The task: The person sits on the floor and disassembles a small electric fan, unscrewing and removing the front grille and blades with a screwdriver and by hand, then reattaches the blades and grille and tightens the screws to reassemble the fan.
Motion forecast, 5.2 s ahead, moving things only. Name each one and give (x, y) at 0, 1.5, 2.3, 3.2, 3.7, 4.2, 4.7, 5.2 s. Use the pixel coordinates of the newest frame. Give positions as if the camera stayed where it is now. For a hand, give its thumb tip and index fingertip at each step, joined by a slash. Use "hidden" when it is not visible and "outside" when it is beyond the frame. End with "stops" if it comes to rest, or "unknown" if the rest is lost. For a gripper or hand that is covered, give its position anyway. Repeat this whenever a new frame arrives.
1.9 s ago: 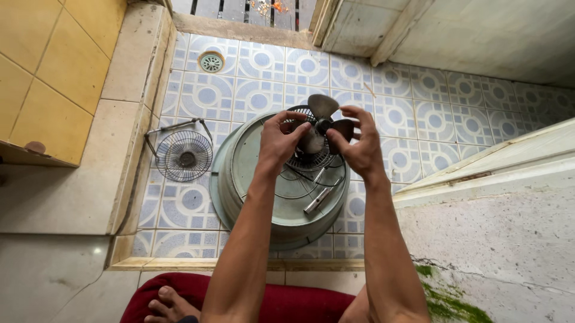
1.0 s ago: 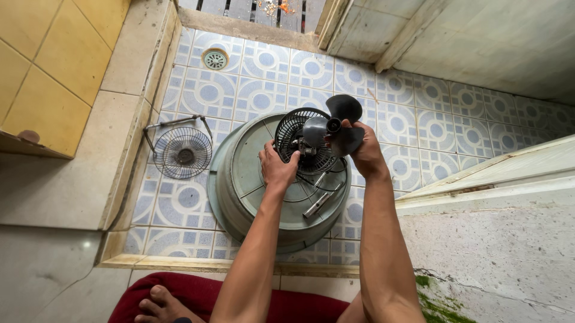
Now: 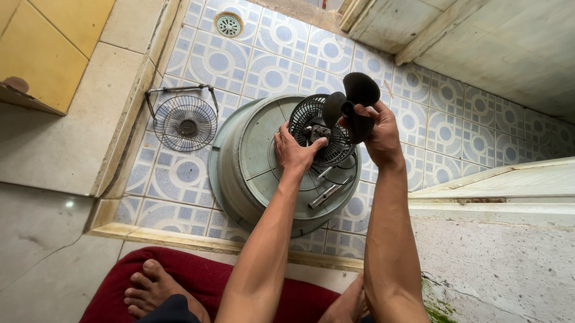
black three-blade fan propeller: (349, 109) (332, 125) (324, 128) (327, 130) (325, 128) stops
left hand: (326, 139)/(287, 120) (328, 141)/(289, 119) (326, 139)/(287, 119) (323, 138)/(287, 118) (317, 136)/(289, 123) (312, 136)/(290, 122) (299, 129)/(290, 117) (290, 119)/(291, 120)
right hand: (359, 107)/(353, 96) (341, 127)/(337, 117) (330, 133)/(327, 121) (331, 134)/(329, 119) (329, 134)/(324, 120) (325, 134)/(328, 133) (328, 133)/(325, 127) (317, 132)/(327, 135)

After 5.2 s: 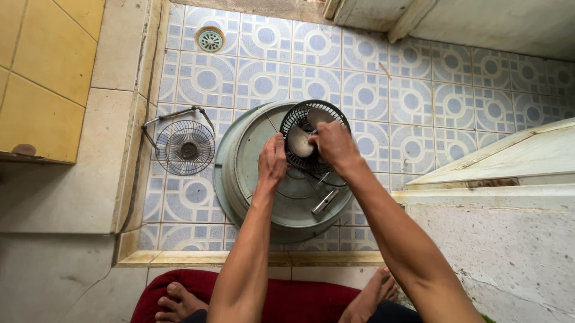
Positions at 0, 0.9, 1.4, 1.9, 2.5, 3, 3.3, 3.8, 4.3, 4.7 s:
left hand: (279, 134)/(282, 132) (305, 155)/(278, 127) (291, 141)/(279, 121) (295, 136)/(277, 121) (284, 130)/(278, 121) (282, 130)/(279, 120) (283, 132)/(280, 118) (283, 131)/(278, 120) (284, 132)/(278, 120) (281, 130)/(282, 127)
right hand: (309, 140)/(320, 140) (318, 138)/(315, 138) (314, 143)/(316, 135) (316, 141)/(315, 128) (313, 140)/(315, 130) (324, 138)/(340, 123) (330, 142)/(337, 119) (330, 142)/(343, 117) (333, 144)/(344, 141) (320, 159)/(331, 172)

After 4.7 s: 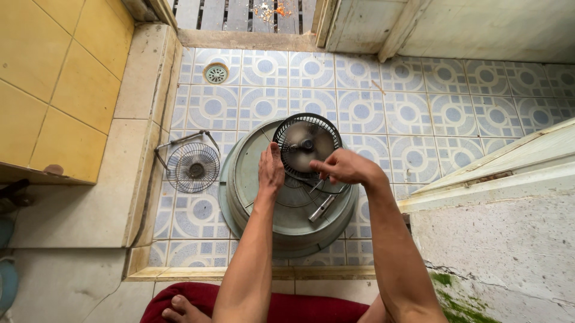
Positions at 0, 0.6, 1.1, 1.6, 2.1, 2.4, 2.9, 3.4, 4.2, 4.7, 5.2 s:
left hand: (274, 141)/(278, 140) (277, 143)/(276, 138) (307, 165)/(277, 138) (287, 146)/(275, 138) (300, 155)/(275, 137) (298, 155)/(274, 138) (289, 148)/(275, 140) (277, 148)/(275, 138) (274, 151)/(274, 143) (276, 147)/(279, 140) (298, 157)/(275, 140)
right hand: (312, 165)/(326, 179) (324, 157)/(333, 137) (315, 144)/(319, 113) (321, 144)/(338, 114) (324, 154)/(325, 132) (324, 153)/(329, 125) (326, 142)/(332, 138) (308, 148)/(306, 141) (306, 150)/(310, 144) (302, 171)/(313, 184) (317, 160)/(322, 140)

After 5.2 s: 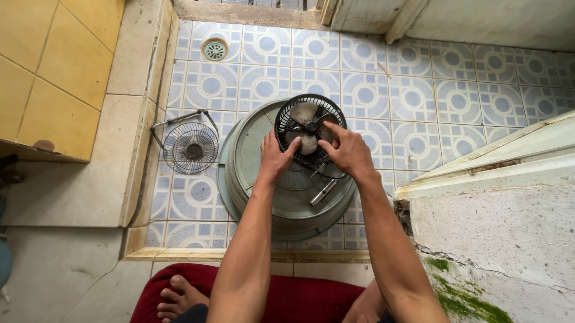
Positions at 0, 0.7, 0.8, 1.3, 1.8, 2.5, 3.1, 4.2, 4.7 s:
left hand: (300, 139)/(277, 120) (293, 131)/(278, 122) (293, 131)/(278, 123) (290, 127)/(280, 123) (288, 127)/(279, 122) (297, 131)/(278, 124) (294, 130)/(279, 123) (312, 123)/(289, 106) (297, 118)/(286, 107)
right hand: (320, 143)/(325, 122) (314, 140)/(314, 121) (313, 140)/(316, 119) (323, 130)/(331, 119) (319, 138)/(327, 140) (325, 126)/(331, 121) (326, 122)/(334, 124) (326, 120)/(340, 100) (330, 115)/(337, 102)

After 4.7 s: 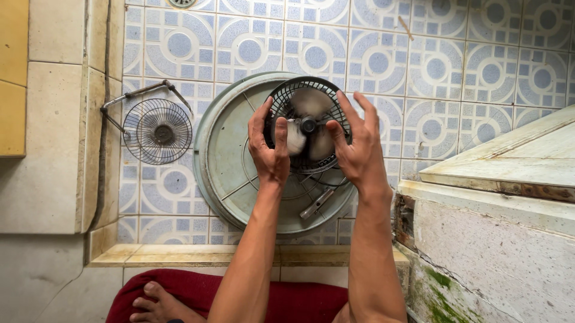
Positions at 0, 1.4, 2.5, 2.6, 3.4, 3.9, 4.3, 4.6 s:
black three-blade fan propeller: (308, 126) (309, 128) (303, 150) (300, 148) (293, 156) (294, 145) stops
black fan body with rear cage: (307, 125) (307, 126) (302, 140) (299, 139) (295, 143) stops
left hand: (283, 119)/(269, 99) (304, 122)/(271, 94) (263, 143)/(259, 124) (265, 147)/(262, 129) (268, 155)/(255, 131) (267, 153)/(257, 132) (264, 149)/(257, 132) (273, 146)/(249, 128)
right hand: (328, 122)/(338, 95) (323, 135)/(327, 117) (329, 152)/(336, 150) (324, 155)/(331, 147) (318, 134)/(323, 104) (317, 141)/(330, 141) (315, 142)/(324, 116) (316, 136)/(327, 104)

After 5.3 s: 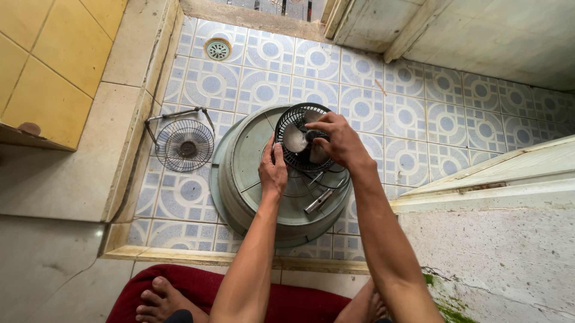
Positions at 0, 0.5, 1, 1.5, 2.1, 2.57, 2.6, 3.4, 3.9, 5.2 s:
round wire front grille: (185, 145) (185, 145) (185, 145) (185, 145) (185, 145) (185, 145) (185, 145) (188, 143) (185, 126) (321, 129)
left hand: (277, 144)/(273, 133) (298, 152)/(274, 134) (277, 146)/(274, 136) (274, 144)/(274, 132) (306, 149)/(295, 128) (267, 119)/(249, 103) (260, 119)/(242, 103) (180, 135)/(151, 136) (160, 116)/(142, 124) (296, 133)/(286, 105)
right hand: (314, 142)/(306, 127) (318, 140)/(307, 136) (307, 142)/(316, 136) (314, 146)/(322, 147) (324, 142)/(330, 127) (273, 109)/(277, 87) (266, 108)/(269, 85) (197, 145)/(205, 126) (202, 134)/(205, 120) (366, 138)/(365, 128)

